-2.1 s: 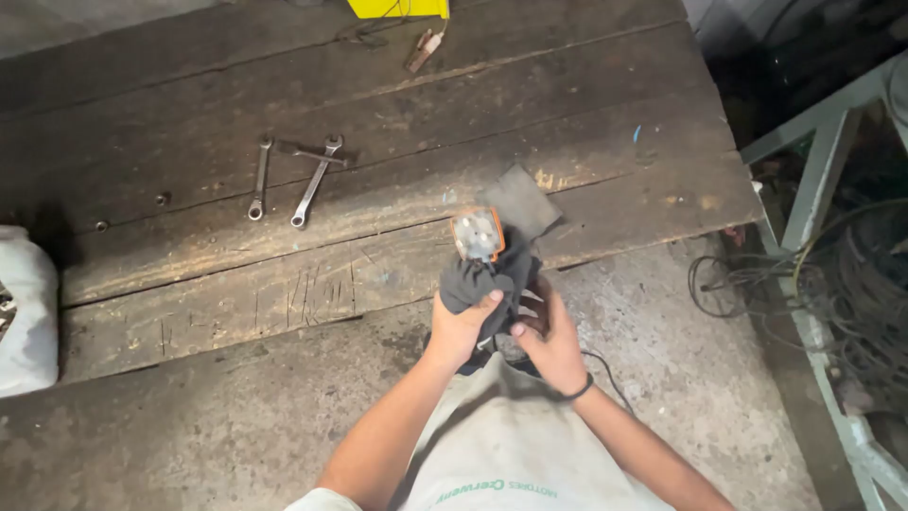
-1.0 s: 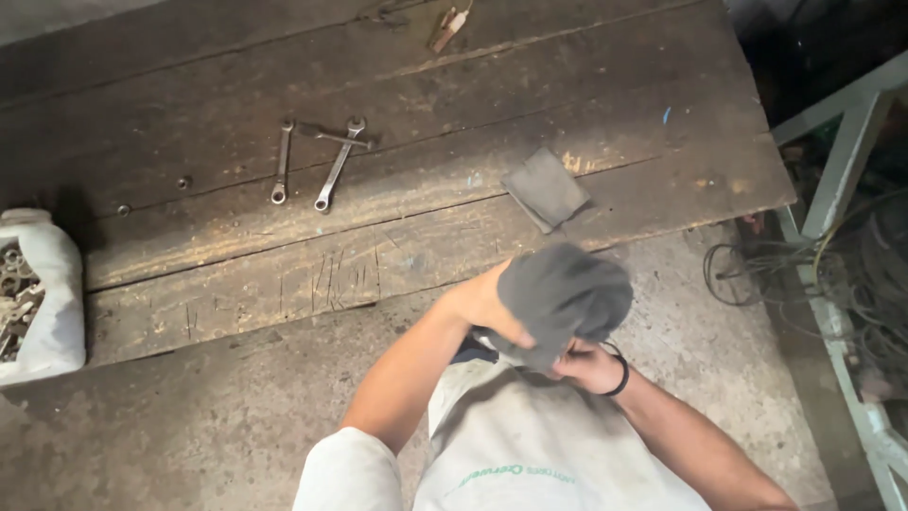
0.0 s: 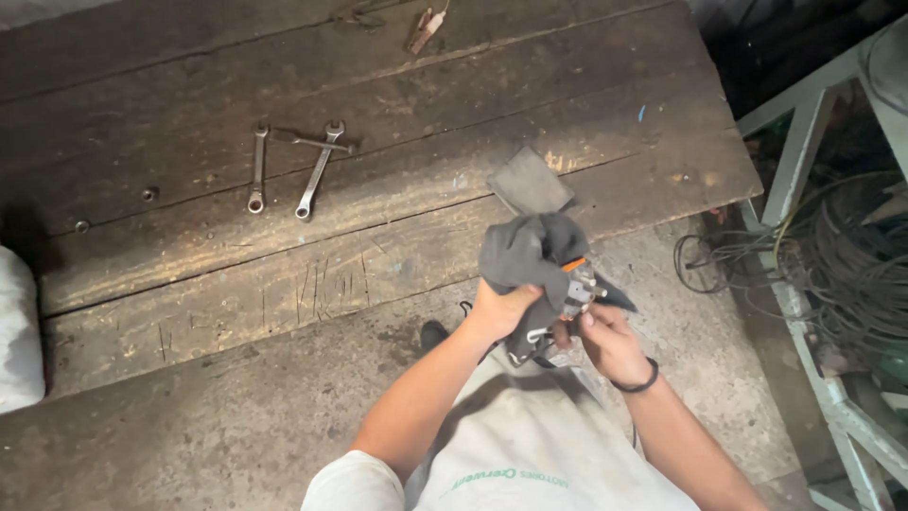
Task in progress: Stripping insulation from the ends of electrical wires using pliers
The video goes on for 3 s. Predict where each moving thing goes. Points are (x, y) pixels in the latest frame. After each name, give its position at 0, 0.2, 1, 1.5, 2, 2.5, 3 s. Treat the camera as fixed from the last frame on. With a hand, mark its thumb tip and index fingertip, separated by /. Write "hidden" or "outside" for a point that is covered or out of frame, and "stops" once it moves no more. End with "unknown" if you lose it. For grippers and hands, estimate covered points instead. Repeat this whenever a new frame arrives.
black cable with orange plug: (579, 285) (570, 284) (554, 337) (585, 349) (560, 252) (530, 252) (513, 266)
dark rag with white print: (531, 265) (518, 251) (553, 284) (527, 276) (519, 265) (504, 276) (491, 276)
left hand: (539, 287)/(536, 267) (540, 271)/(531, 250) (566, 295)/(567, 287) (536, 268)/(533, 271) (560, 288)/(551, 269) (540, 299)/(534, 267) (524, 306)/(521, 274)
right hand: (583, 319)/(571, 332) (577, 322)/(560, 321) (550, 361)/(571, 331) (579, 337)/(576, 305) (576, 286)/(572, 286) (546, 302)/(549, 323) (524, 335)/(520, 323)

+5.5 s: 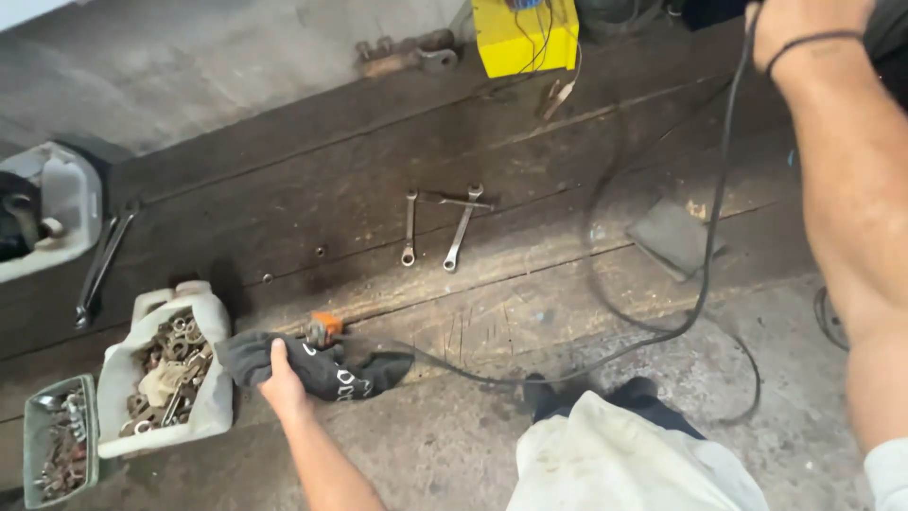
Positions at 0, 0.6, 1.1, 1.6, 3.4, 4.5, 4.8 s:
black cable with orange plug: (325, 329) (347, 340) (342, 330) (384, 335) (342, 300) (343, 299) (357, 304)
dark rag with white print: (305, 365) (378, 315) (359, 204) stops
left hand: (279, 329)/(271, 342) (401, 314)/(383, 301) (355, 218)/(337, 209) (688, 348)/(671, 329) (406, 252)/(419, 240) (284, 304)/(274, 299) (350, 276)/(351, 283)
right hand: (798, 19)/(837, 27) (704, 119)/(693, 110) (760, 126)/(762, 113) (659, 168)/(722, 129) unknown

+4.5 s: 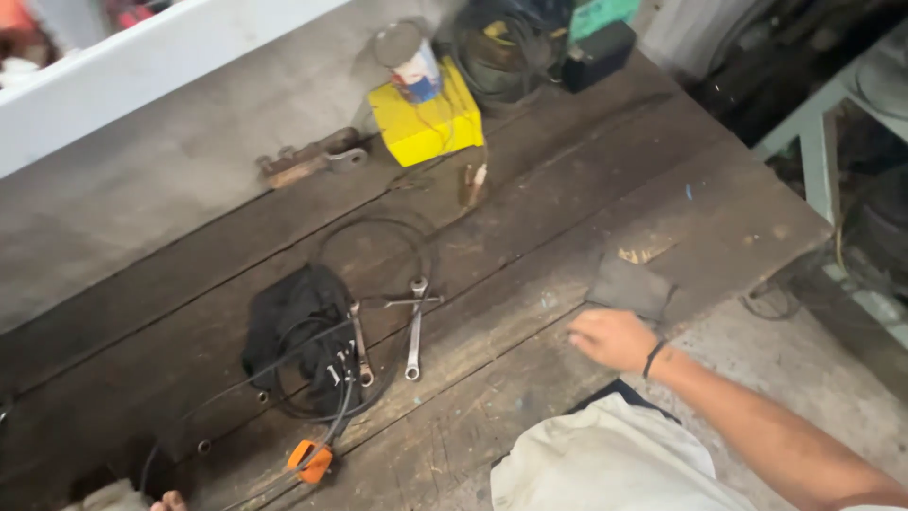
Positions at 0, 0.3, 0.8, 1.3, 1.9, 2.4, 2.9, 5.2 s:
black cable with orange plug: (309, 460) (328, 463) (333, 442) (348, 423) (396, 387) (313, 460) (308, 463) hidden
left hand: (235, 473)/(221, 473) (308, 415)/(311, 423) (476, 441)/(465, 427) (515, 413)/(500, 415) (686, 301)/(634, 274) (536, 388)/(526, 366) (464, 423)/(455, 424) unknown
right hand: (571, 341)/(568, 331) (627, 277)/(621, 268) (606, 122)/(615, 107) (695, 63)/(696, 53) (530, 234)/(558, 221) (427, 431)/(455, 405) (533, 373)/(546, 350) outside

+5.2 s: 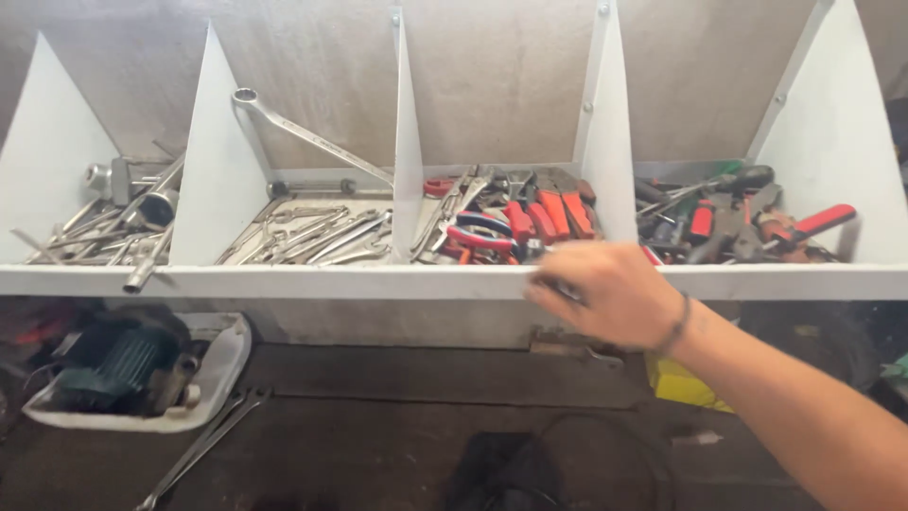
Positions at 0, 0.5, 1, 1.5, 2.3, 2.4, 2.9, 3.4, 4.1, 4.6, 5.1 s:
red and blue handled cutting pliers: (487, 233) (466, 233) outside outside outside outside outside outside outside outside outside
right hand: (529, 292)/(533, 284) (463, 245)/(476, 219) outside outside outside outside outside outside outside outside outside

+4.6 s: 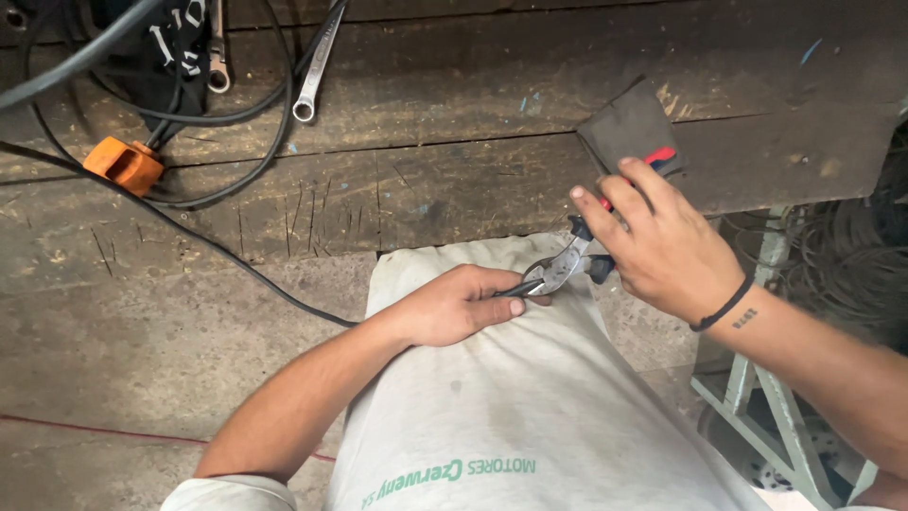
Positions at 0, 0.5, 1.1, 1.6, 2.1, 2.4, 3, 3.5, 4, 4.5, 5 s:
black cable with orange plug: (123, 166) (129, 159) (143, 168) (154, 170) (140, 171) stops
red and blue handled cutting pliers: (589, 244) (622, 270) (615, 264) (591, 273) (587, 278) (582, 281) (576, 282) (572, 282) (575, 284) (587, 265) (582, 278)
left hand: (524, 306)/(547, 299) (517, 285)/(533, 279) (486, 277)/(491, 256) (504, 322)/(507, 311) (499, 327)/(505, 315) (499, 323)/(512, 308) (494, 314)/(507, 305) (495, 305)/(506, 292) (496, 305)/(507, 297) (493, 305)/(505, 300) (499, 301)/(506, 308)
right hand: (622, 230)/(581, 191) (623, 285)/(610, 248) (599, 296)/(585, 267) (633, 294)/(601, 233) (630, 293)/(585, 237) (626, 283)/(580, 234) (607, 281)/(587, 252) (604, 277)/(575, 241) (597, 270)/(581, 246) (580, 270)/(590, 255) (602, 277)/(588, 246)

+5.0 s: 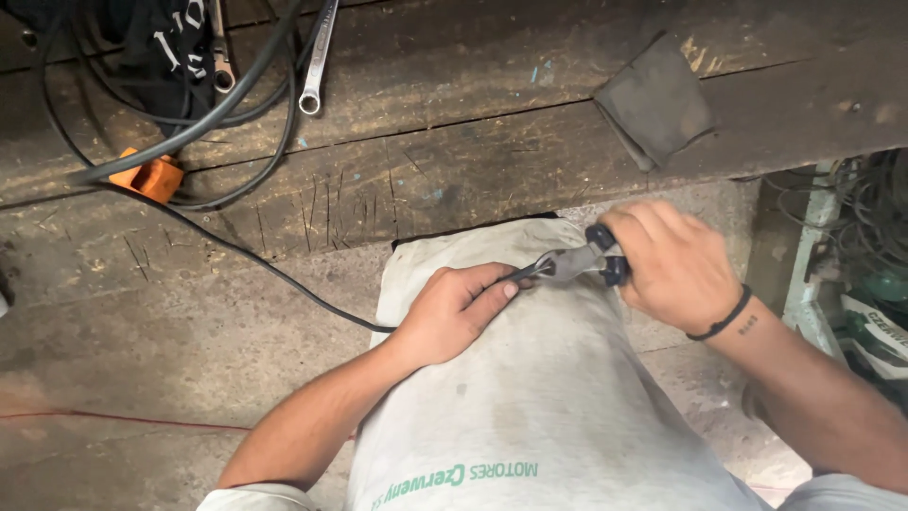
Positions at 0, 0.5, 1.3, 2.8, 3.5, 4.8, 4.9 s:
red and blue handled cutting pliers: (602, 255) (584, 244) (591, 246) (591, 278) (593, 261) (573, 252) (573, 251)
left hand: (514, 285)/(522, 291) (511, 289)/(527, 285) (515, 284)/(525, 292) (511, 309)/(527, 300) (510, 304)/(525, 298) (509, 303)/(499, 313) (510, 301)/(498, 313)
right hand: (623, 253)/(606, 222) (632, 243)/(579, 198) (642, 249)/(589, 196) (612, 289)/(593, 237) (578, 267)/(583, 263) (628, 260)/(563, 202) (622, 250)/(565, 200)

